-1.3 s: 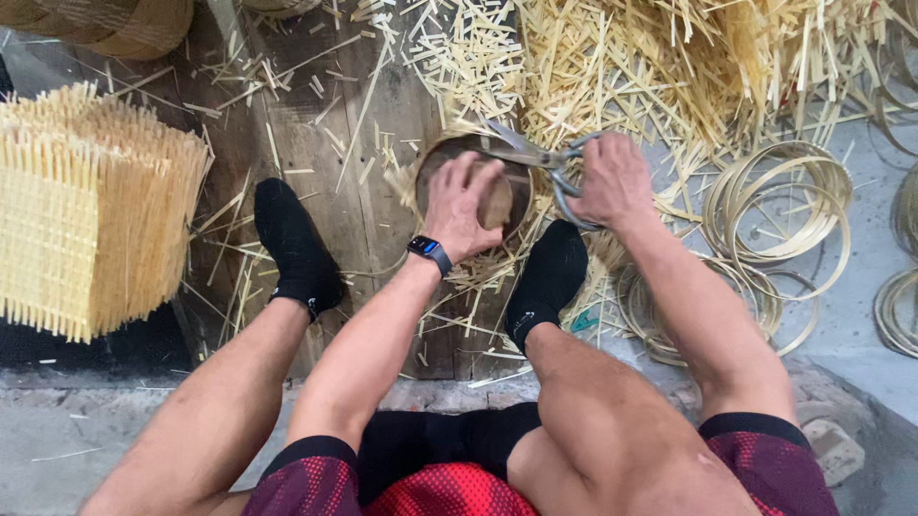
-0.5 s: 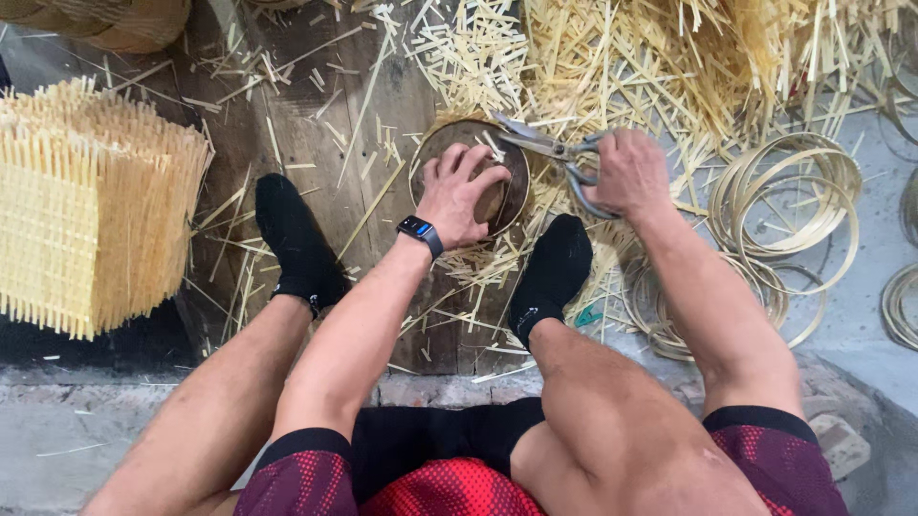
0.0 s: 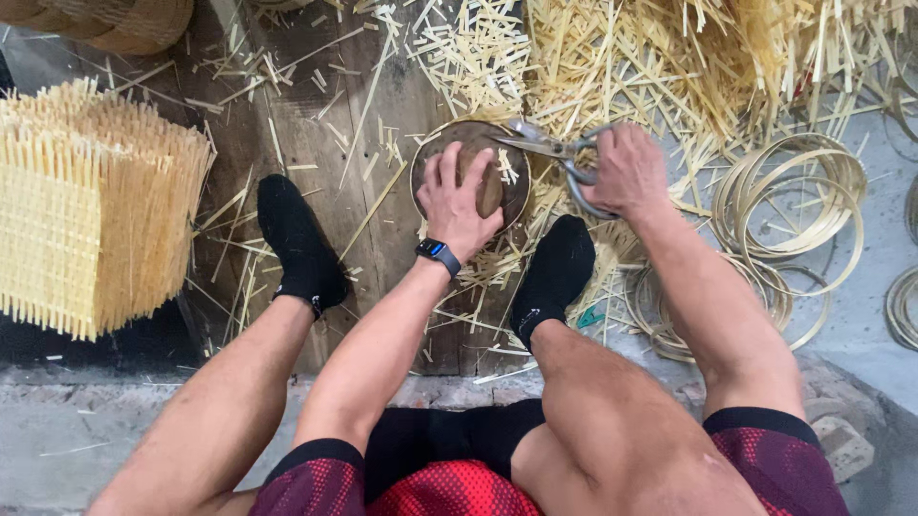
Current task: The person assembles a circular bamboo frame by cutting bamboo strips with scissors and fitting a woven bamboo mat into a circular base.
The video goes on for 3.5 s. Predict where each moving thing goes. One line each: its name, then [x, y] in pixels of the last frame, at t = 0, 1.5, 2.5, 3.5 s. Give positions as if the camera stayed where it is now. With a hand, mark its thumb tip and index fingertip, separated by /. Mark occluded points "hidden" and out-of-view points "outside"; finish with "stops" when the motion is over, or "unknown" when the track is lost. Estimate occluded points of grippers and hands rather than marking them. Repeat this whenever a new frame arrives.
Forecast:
large metal scissors: [562, 152] [634, 116] stops
round dark wooden mold: [470, 178] [486, 202] [482, 179] [539, 187]
round woven bamboo tray: [470, 178] [486, 200] [482, 179] [457, 168]
left hand: [500, 213]/[490, 152] [491, 140]/[483, 134] [456, 221]/[458, 213] [409, 139]/[417, 135]
right hand: [575, 171]/[608, 142] [532, 183]/[538, 190] [523, 211]/[521, 215] [573, 199]/[549, 172]

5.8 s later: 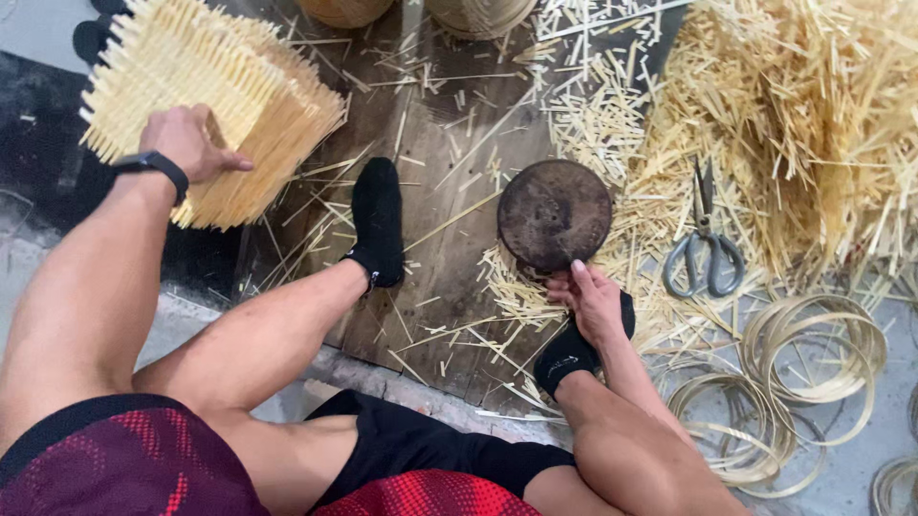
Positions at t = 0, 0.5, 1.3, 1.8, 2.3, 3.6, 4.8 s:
woven bamboo mat: [179, 93] [385, 111] [563, 224] [573, 227] stops
thin bamboo hoop: hidden hidden hidden [834, 377] [811, 342] [603, 264] [633, 358]
thin bamboo hoop: hidden hidden hidden hidden [781, 294] [798, 243] [798, 243]
left hand: [249, 170]/[210, 142] [398, 150]/[402, 148] [501, 215]/[493, 203] [475, 192]/[452, 168] [608, 199]/[608, 185] [568, 170]/[571, 203] [629, 203]/[636, 286]
right hand: [579, 264]/[565, 270] [613, 255]/[597, 253] [601, 246]/[611, 241] [779, 366]/[803, 374] [728, 339]/[729, 340] [699, 248]/[685, 286] [648, 288]/[660, 266]

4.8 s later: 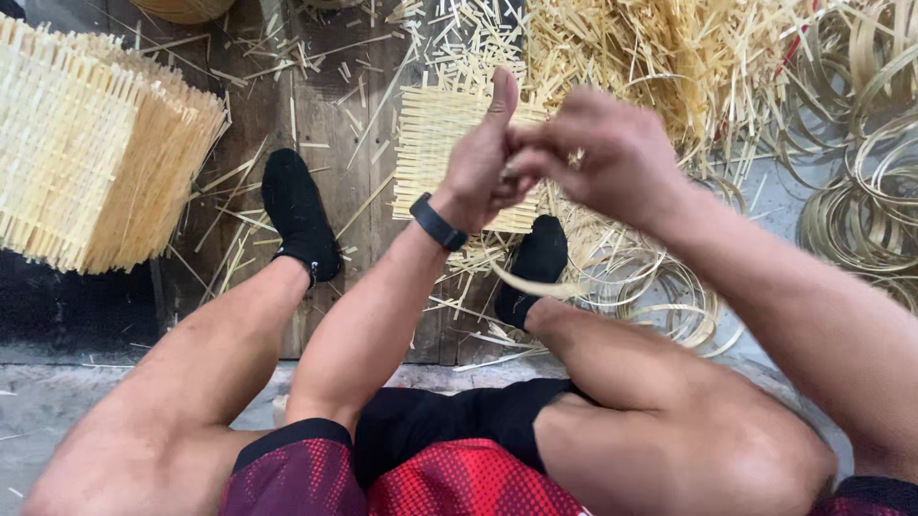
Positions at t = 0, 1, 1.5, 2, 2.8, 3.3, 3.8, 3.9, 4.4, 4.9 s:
woven bamboo mat: [452, 155] [452, 155] [452, 155] [452, 155] [452, 155] [452, 155] [492, 142] [494, 137] [480, 149] [478, 147]
thin bamboo hoop: [545, 222] [469, 123] [467, 156] [465, 155] [469, 161] [470, 163] [482, 153] [482, 149] [478, 158] [473, 149]
left hand: [496, 80]/[528, 160] [375, 91]/[401, 86] [412, 151]/[408, 141] [409, 155]/[399, 144] [419, 148]/[409, 148] [418, 151]/[410, 148] [486, 105]/[484, 104] [484, 99]/[482, 101] [477, 95]/[474, 102] [488, 127]/[484, 93]
right hand: [536, 151]/[538, 127] [539, 119]/[537, 118] [518, 160]/[527, 147] [520, 153]/[526, 148] [522, 152]/[529, 151] [519, 150]/[524, 150] [439, 217]/[445, 162] [443, 215]/[447, 165] [494, 103]/[490, 106] [629, 155]/[636, 140]

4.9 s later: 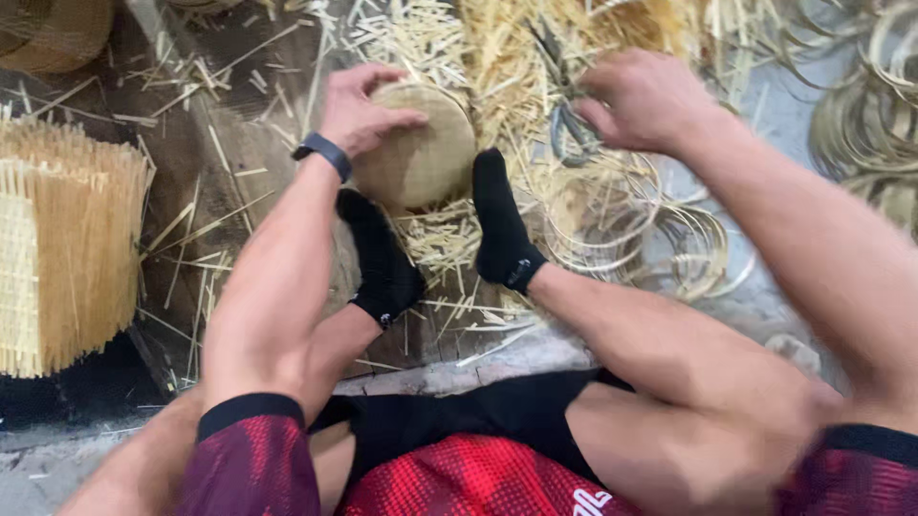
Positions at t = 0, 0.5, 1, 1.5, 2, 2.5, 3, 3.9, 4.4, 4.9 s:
large metal scissors: [565, 97] [565, 97] [565, 97] [565, 97] [556, 103] [536, 163] [502, 146] [506, 127] [502, 125] [492, 120]
round dark wooden mold: hidden [390, 163] [377, 158] [395, 129] [396, 144] [412, 146] [411, 148] [424, 152] [431, 156] [433, 161]
woven bamboo mat: [413, 146] [392, 168] [378, 156] [400, 121] [398, 137] [414, 141] [410, 144] [425, 148] [432, 152] [434, 157]
left hand: [422, 118]/[409, 81] [404, 237]/[410, 216] [425, 156]/[353, 113] [431, 156]/[397, 92] [440, 159]/[383, 104] [446, 159]/[396, 58] [453, 156]/[383, 47] [440, 192]/[431, 120] [453, 195]/[443, 121] [445, 207]/[465, 147]
right hand: [582, 114]/[589, 93] [621, 263]/[620, 257] [574, 210]/[587, 172] [597, 140]/[617, 131] [557, 150]/[580, 114] [527, 198]/[550, 200] [505, 182]/[538, 167] [519, 146]/[542, 128] [512, 151]/[537, 123] [514, 146]/[537, 114]

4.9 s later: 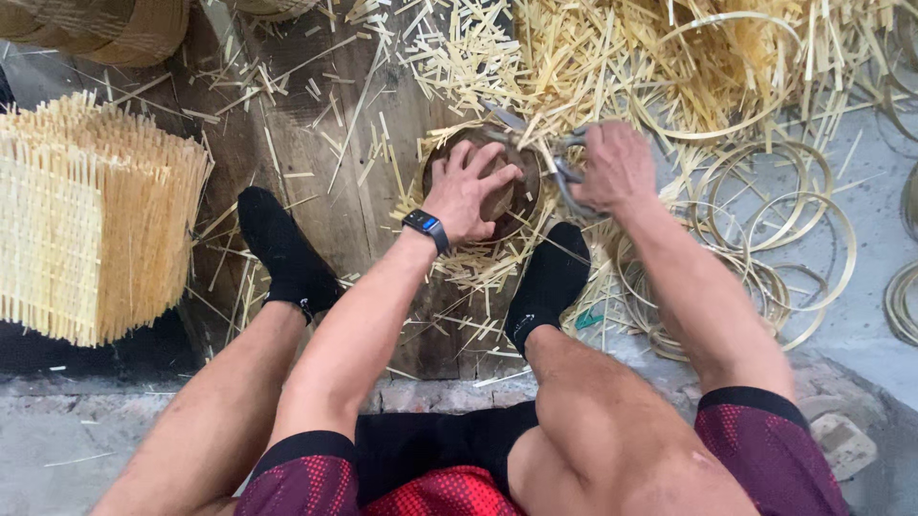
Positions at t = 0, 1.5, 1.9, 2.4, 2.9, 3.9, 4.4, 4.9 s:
large metal scissors: [549, 148] [570, 149] [561, 150] [569, 142] [582, 139] [611, 122] stops
thin bamboo hoop: hidden [470, 174] [467, 178] [471, 172] [472, 177] [486, 188] [483, 185] [478, 179]
left hand: [487, 231]/[516, 173] [498, 219]/[504, 153] [486, 224]/[506, 154] [489, 218]/[505, 154] [474, 228]/[516, 177] [494, 127]/[487, 129] [430, 188]/[423, 187] [452, 215]/[454, 210]
right hand: [572, 173]/[603, 142] [602, 166]/[616, 155] [594, 159]/[605, 148] [590, 169]/[614, 159] [601, 167]/[615, 163] [533, 167]/[539, 154] [532, 199]/[532, 209] [525, 207]/[519, 213]

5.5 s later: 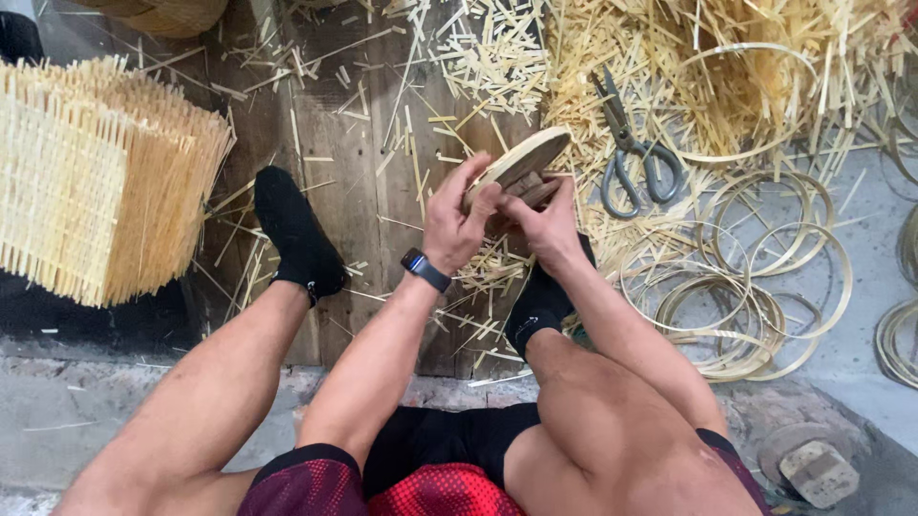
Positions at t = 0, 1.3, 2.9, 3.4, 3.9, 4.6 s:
round dark wooden mold: [522, 178] hidden [471, 162] [471, 162] [471, 162] hidden
woven bamboo mat: [516, 158] [465, 157] hidden hidden hidden hidden
thin bamboo hoop: [519, 162] [465, 157] hidden hidden hidden hidden
woven bamboo mat: [55, 192] [55, 192] [55, 192] [30, 148] [242, 133] [480, 168]
left hand: [493, 189]/[481, 155] [499, 228]/[498, 191] unknown
right hand: [501, 199]/[539, 173] [540, 227]/[552, 205] [538, 218]/[538, 211] [536, 215]/[542, 211] [549, 200]/[553, 199] [540, 186]/[545, 176]

